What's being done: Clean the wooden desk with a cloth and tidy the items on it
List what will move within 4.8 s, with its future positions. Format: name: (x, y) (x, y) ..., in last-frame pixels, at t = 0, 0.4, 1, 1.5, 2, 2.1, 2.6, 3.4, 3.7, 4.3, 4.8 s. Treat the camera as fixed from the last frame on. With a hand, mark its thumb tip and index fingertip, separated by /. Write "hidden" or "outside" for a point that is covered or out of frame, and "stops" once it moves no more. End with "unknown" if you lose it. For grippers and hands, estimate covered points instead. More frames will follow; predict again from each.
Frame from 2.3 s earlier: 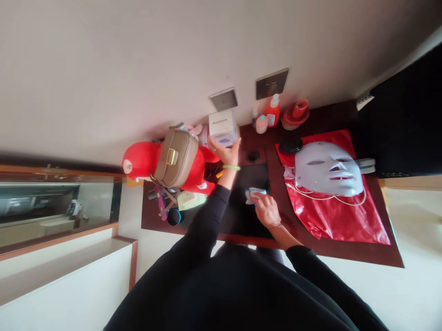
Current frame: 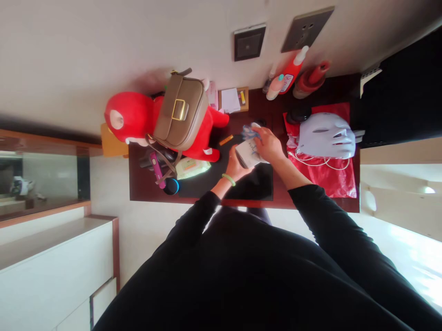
white product box: (250, 153) (252, 151) (235, 142) (233, 166) stops
blue-grey cleaning cloth: (250, 134) (269, 174) (250, 171) (254, 151) (251, 154) (251, 153) (250, 153) (251, 152) (262, 152) (251, 104) (226, 102)
flat brown box with papers on top: (233, 100) (233, 100) (233, 100) (233, 100) (232, 102) (232, 102) (237, 105) (249, 124) (243, 135) (236, 148) (237, 148)
left hand: (256, 167)/(239, 145) (254, 166)/(236, 142) (236, 152)/(212, 137) (236, 187)/(216, 157) (236, 117)/(231, 98) (235, 116)/(228, 93) (238, 121)/(235, 89) (247, 137)/(245, 110) (240, 148)/(238, 119) (232, 159)/(231, 135) (232, 160)/(232, 136)
right hand: (255, 140)/(250, 130) (269, 161)/(267, 163) (258, 177)/(250, 167) (257, 161)/(253, 151) (251, 163)/(248, 152) (251, 163)/(248, 152) (251, 163)/(248, 153) (253, 163)/(247, 153) (266, 154)/(263, 143) (242, 119)/(243, 106) (232, 114)/(223, 106)

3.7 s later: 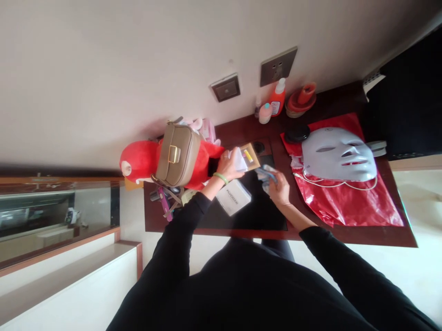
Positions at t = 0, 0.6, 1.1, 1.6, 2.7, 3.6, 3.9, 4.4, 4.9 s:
white product box: (233, 197) (233, 197) (233, 197) (233, 197) (233, 197) (233, 197) (233, 197) (233, 197) (233, 209)
blue-grey cleaning cloth: (266, 176) (247, 129) (223, 131) (236, 150) (264, 173) (263, 173) (264, 173) (265, 173) (241, 162)
flat brown box with papers on top: (244, 159) (237, 172) (238, 172) (237, 171) (247, 133) (245, 125) (245, 124) (244, 130) (244, 130)
left hand: (241, 174)/(235, 147) (236, 185)/(232, 161) (237, 186)/(233, 163) (237, 185)/(231, 161) (246, 149)/(239, 124) (244, 141)/(241, 121) (245, 141)/(240, 121) (227, 167)/(228, 164) (242, 230)/(214, 201)
right hand: (271, 178)/(265, 166) (241, 144)/(240, 132) (231, 140)/(222, 135) (246, 153)/(235, 153) (271, 185)/(261, 175) (270, 185)/(261, 176) (271, 186)/(261, 176) (270, 186)/(263, 175) (245, 175)/(237, 167)

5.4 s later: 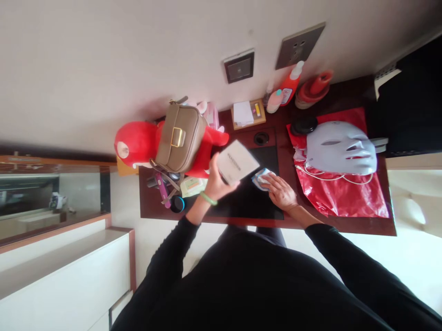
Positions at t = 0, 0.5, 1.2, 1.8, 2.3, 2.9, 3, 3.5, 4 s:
white product box: (238, 163) (243, 105) (247, 103) stops
blue-grey cleaning cloth: (262, 179) (262, 179) (265, 176) (242, 156) (238, 162) (252, 189) (265, 187) (268, 181) (267, 181)
small orange stick: (228, 157) (228, 157) (228, 157) (228, 157) (222, 167) (223, 167) (226, 167) (240, 168) (248, 92)
left hand: (238, 182)/(218, 151) (236, 123)/(229, 91) (237, 126)/(231, 107) (237, 192)/(228, 173) (237, 192)/(228, 173) (225, 173)/(227, 165) (225, 174)/(229, 168) (235, 172)/(241, 166) (242, 93)/(246, 88)
right hand: (272, 190)/(262, 186) (270, 190)/(261, 184) (273, 188)/(264, 180) (250, 164)/(240, 155) (246, 172)/(233, 164) (265, 199)/(251, 192) (273, 199)/(261, 191) (274, 194)/(265, 183) (273, 194)/(264, 183)

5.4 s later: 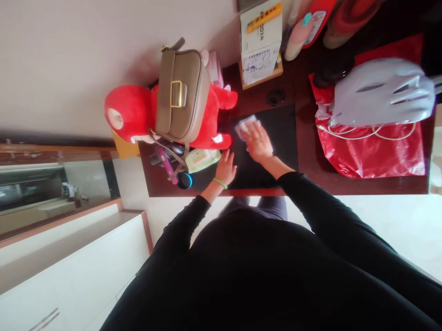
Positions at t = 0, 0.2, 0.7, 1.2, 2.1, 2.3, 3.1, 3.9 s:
black round jar: (334, 70) (334, 70) (334, 70) (334, 70) (334, 70) (334, 70) (323, 67) (271, 24)
blue-grey cleaning cloth: (246, 128) (242, 159) (266, 166) (282, 167) (241, 183) (251, 167) (244, 159) (244, 159)
small orange stick: (264, 17) (264, 17) (264, 17) (264, 17) (264, 17) (264, 17) (264, 17) (250, 23)
left hand: (234, 166)/(233, 154) (230, 171)/(232, 158) (227, 181)/(226, 165) (227, 179)/(226, 163) (226, 176)/(226, 165) (238, 173)/(238, 159) (252, 125)/(261, 114) (246, 32)/(248, 26)
right hand: (250, 145)/(242, 131) (250, 174)/(236, 165) (262, 179)/(255, 169) (287, 180)/(283, 166) (250, 188)/(241, 179) (252, 174)/(249, 162) (310, 77)/(335, 50) (266, 40)/outside

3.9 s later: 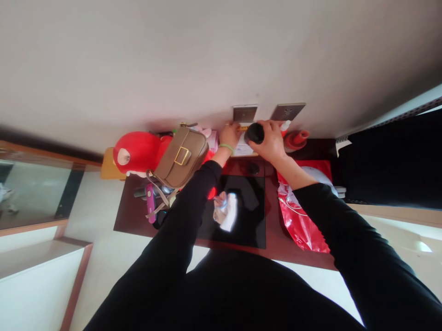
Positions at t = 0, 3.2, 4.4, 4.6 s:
white face mask: (319, 178) (294, 178) (283, 188) (283, 188)
red plastic bag: (304, 215) (310, 190) (277, 210) (277, 210)
taupe handbag with gold buckle: (181, 158) (181, 158) (196, 163) (200, 181)
left hand: (240, 130)/(241, 127) (259, 198)/(258, 192) unknown
right hand: (250, 141)/(256, 121) (330, 172)/(342, 166) (204, 168)/(200, 171) (219, 185)/(214, 184)

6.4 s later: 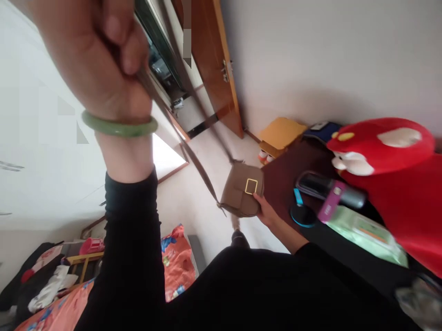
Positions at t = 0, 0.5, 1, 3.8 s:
taupe handbag with gold buckle: (242, 190) (197, 139) (208, 87) (204, 40)
wooden door: (211, 64) (211, 64) (211, 64) (144, 55)
right hand: (252, 193)/(249, 193) (201, 66)/(197, 79) (197, 38)/(197, 46) outside

